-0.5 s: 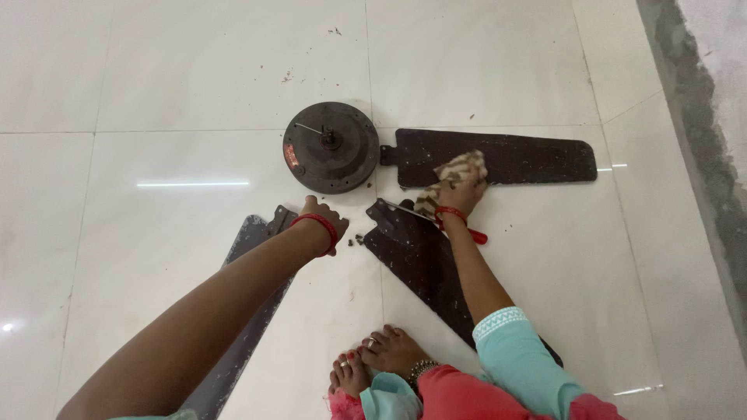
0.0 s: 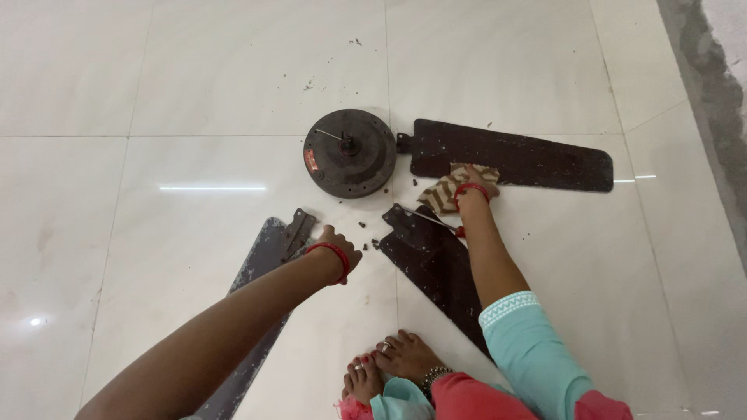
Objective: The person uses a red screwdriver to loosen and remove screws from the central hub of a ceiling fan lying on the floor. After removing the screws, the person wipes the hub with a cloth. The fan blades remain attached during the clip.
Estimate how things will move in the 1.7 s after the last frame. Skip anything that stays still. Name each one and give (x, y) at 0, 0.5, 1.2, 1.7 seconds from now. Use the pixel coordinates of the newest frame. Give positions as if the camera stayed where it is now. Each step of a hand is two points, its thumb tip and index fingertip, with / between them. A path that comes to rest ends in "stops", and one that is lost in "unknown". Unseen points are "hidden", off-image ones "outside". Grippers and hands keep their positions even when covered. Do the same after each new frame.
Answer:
right hand: (475, 160)/(490, 169) (385, 366)/(375, 351) (386, 347)/(380, 335) (474, 176)/(480, 175)

